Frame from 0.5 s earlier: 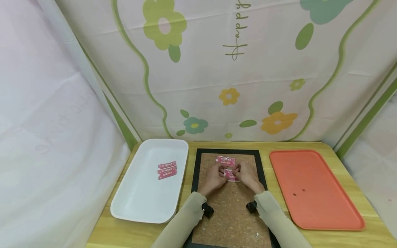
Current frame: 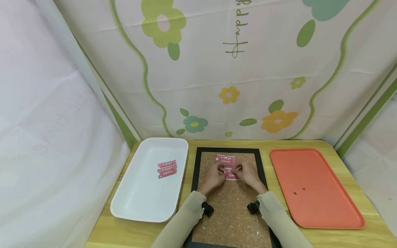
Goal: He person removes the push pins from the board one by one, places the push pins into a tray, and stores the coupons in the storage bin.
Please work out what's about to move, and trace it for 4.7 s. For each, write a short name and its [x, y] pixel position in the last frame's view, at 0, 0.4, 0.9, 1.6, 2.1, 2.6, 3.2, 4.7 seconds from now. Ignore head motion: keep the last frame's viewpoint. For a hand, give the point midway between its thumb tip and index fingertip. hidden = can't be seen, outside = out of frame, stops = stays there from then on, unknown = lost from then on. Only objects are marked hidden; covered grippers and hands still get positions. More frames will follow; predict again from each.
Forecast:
pink coupon: [231, 174] [232, 175] [235, 177] [227, 170] [216, 171] [195, 167] [178, 166] [168, 175]
metal push pin: hidden hidden [240, 170] [246, 167] [253, 165] [262, 168] [274, 173] [293, 184]
left hand: [226, 172] [226, 172] [226, 174] [218, 166] [205, 166] [185, 164] [167, 164] [158, 175]
right hand: [234, 172] [234, 171] [240, 171] [247, 167] [254, 167] [262, 169] [275, 174] [295, 187]

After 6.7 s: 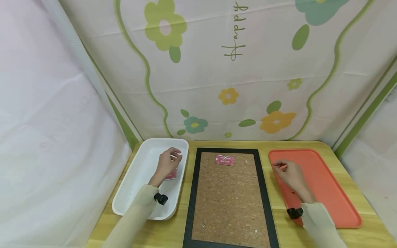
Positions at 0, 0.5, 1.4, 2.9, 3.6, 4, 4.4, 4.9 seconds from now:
left hand: [181, 156] [194, 151] [208, 156] [217, 158] stops
right hand: [275, 167] [266, 164] [249, 160] [232, 160] [229, 160] [228, 159] [228, 159] [224, 159]

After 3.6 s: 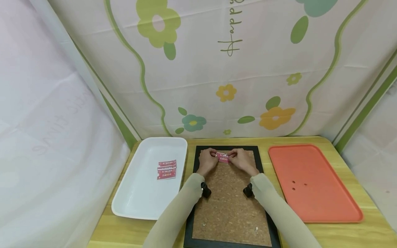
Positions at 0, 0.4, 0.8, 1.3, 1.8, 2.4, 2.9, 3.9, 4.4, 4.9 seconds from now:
pink coupon: [223, 157] [222, 157] [222, 157] [220, 157] [220, 157] [220, 156] [222, 159] [205, 152] [187, 156] [176, 165]
metal push pin: [223, 154] hidden hidden hidden hidden hidden [229, 156] [250, 153] [267, 161] [279, 168]
left hand: [217, 155] [217, 156] [218, 155] [218, 155] [219, 155] [216, 156] [215, 157] [195, 151] [177, 155] [166, 165]
right hand: [229, 157] [228, 157] [228, 156] [223, 156] [223, 157] [223, 157] [229, 157] [251, 155] [268, 163] [279, 169]

